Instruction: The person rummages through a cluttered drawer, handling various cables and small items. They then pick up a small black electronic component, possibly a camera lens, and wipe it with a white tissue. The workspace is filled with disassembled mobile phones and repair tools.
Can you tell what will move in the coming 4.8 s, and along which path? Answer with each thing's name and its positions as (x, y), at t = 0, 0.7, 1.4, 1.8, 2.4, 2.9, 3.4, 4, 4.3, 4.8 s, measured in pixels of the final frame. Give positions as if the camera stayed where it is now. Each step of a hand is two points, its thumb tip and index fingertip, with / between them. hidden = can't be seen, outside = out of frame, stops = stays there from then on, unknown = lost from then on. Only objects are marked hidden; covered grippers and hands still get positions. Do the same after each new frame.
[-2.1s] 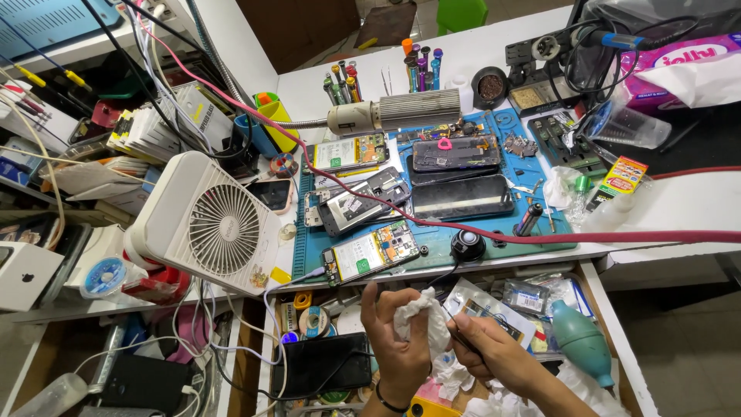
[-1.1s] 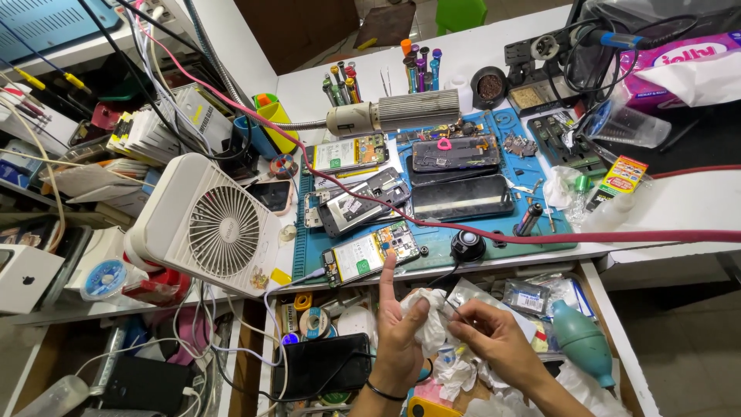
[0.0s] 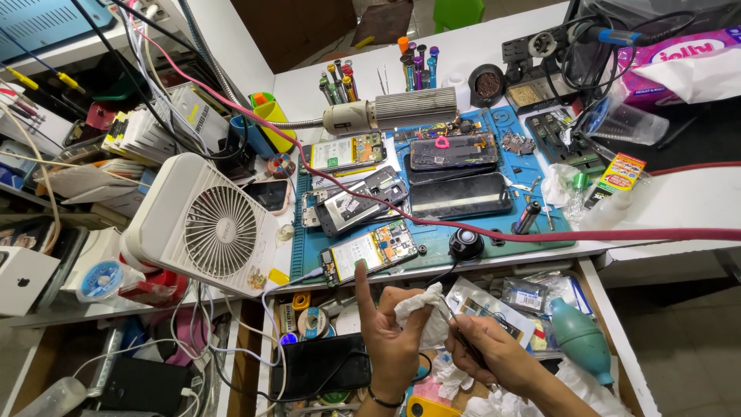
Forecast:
metal tweezers: (462, 336) (462, 313) (454, 315) (461, 334) (459, 311) (454, 315) (460, 335) (459, 307) (455, 323) (458, 326)
left hand: (431, 305)/(360, 263) (430, 302)/(382, 259) (417, 294)/(371, 255) (425, 302)/(351, 271) (427, 297)/(374, 258) (405, 286)/(365, 253) (430, 307)/(362, 268) (429, 294)/(376, 259) (429, 301)/(367, 265) (426, 304)/(357, 268)
right hand: (459, 315)/(450, 354) (454, 322)/(460, 331) (459, 321)/(453, 344) (456, 313)/(452, 351) (450, 321)/(457, 330) (453, 323)/(456, 340) (455, 314)/(451, 352) (461, 308)/(462, 333) (452, 317)/(459, 346) (455, 315)/(457, 344)

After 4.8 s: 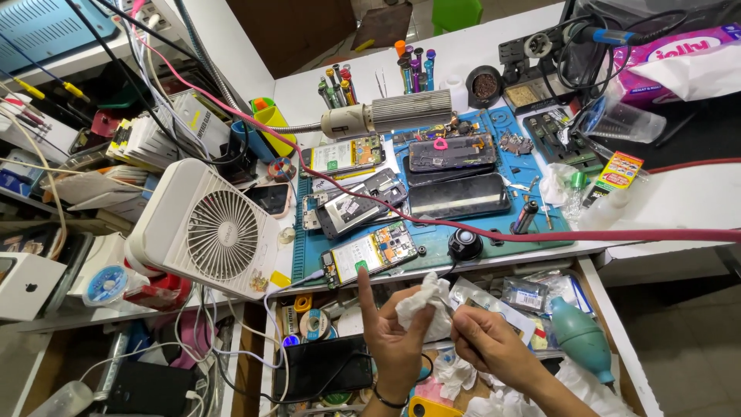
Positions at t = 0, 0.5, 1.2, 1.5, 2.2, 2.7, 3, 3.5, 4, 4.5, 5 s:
crumpled white tissue: (427, 306) (422, 308) (411, 303) (430, 303) (420, 308) (419, 313) (391, 296) (426, 303) (416, 304) (427, 313) (432, 318)
metal tweezers: (460, 328) (450, 322) (450, 316) (451, 316) (447, 313) (447, 317) (449, 313) stops
left hand: (427, 306)/(358, 270) (426, 311)/(394, 292) (409, 306)/(387, 296) (430, 312)/(409, 296) (426, 308)/(408, 285) (423, 306)/(395, 276) (384, 289)/(354, 268) (431, 305)/(417, 277) (416, 297)/(405, 277) (426, 302)/(428, 285) (404, 299)/(428, 295)

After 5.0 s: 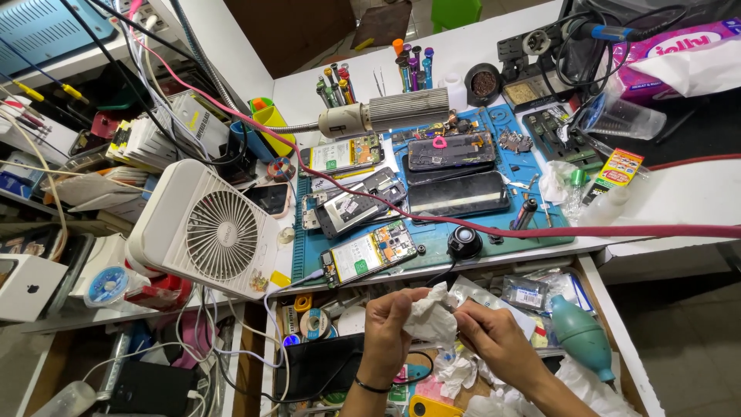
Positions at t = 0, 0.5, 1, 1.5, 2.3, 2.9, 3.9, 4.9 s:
crumpled white tissue: (431, 316) (438, 311) (435, 315) (397, 297) (430, 306) (420, 290) (398, 284) (434, 288)
metal tweezers: (453, 310) (452, 314) (451, 317) (452, 302) (452, 315) (460, 325) (442, 321) (451, 308)
left hand: (403, 298)/(426, 293) (431, 300)/(433, 293) (425, 305)/(425, 307) (391, 296)/(390, 288) (436, 304)/(430, 293) (400, 286)/(405, 278) (380, 285)/(386, 275) (426, 301)/(424, 297)

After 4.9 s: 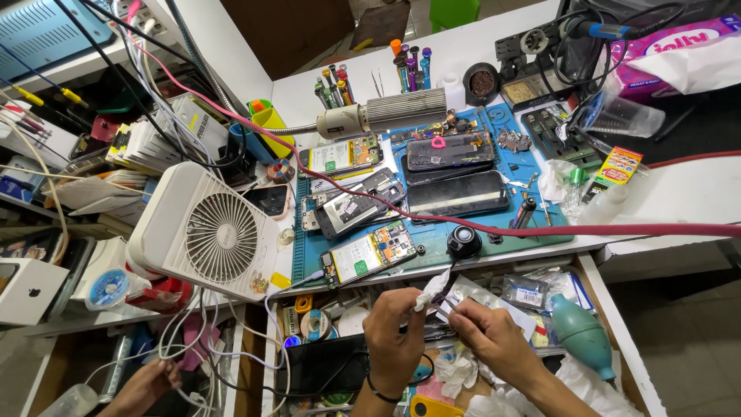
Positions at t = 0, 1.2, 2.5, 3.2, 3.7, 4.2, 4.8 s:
crumpled white tissue: (432, 290) (436, 302) (429, 295) (422, 305) hidden hidden (426, 380)
metal tweezers: (450, 309) (452, 310) (457, 301) (450, 309) (489, 299) (470, 324) (392, 284)
left hand: (424, 303)/(422, 299) (428, 303)/(427, 302) (418, 304)/(412, 293) (410, 305)/(409, 298) (463, 364)/(453, 363) (490, 364)/(485, 352) (392, 294)/(406, 294)
right hand: (450, 317)/(459, 337) (451, 319)/(459, 338) (457, 310)/(464, 331) (451, 315)/(462, 336) (491, 289)/(476, 309) (477, 308)/(449, 321) (503, 281)/(491, 267)

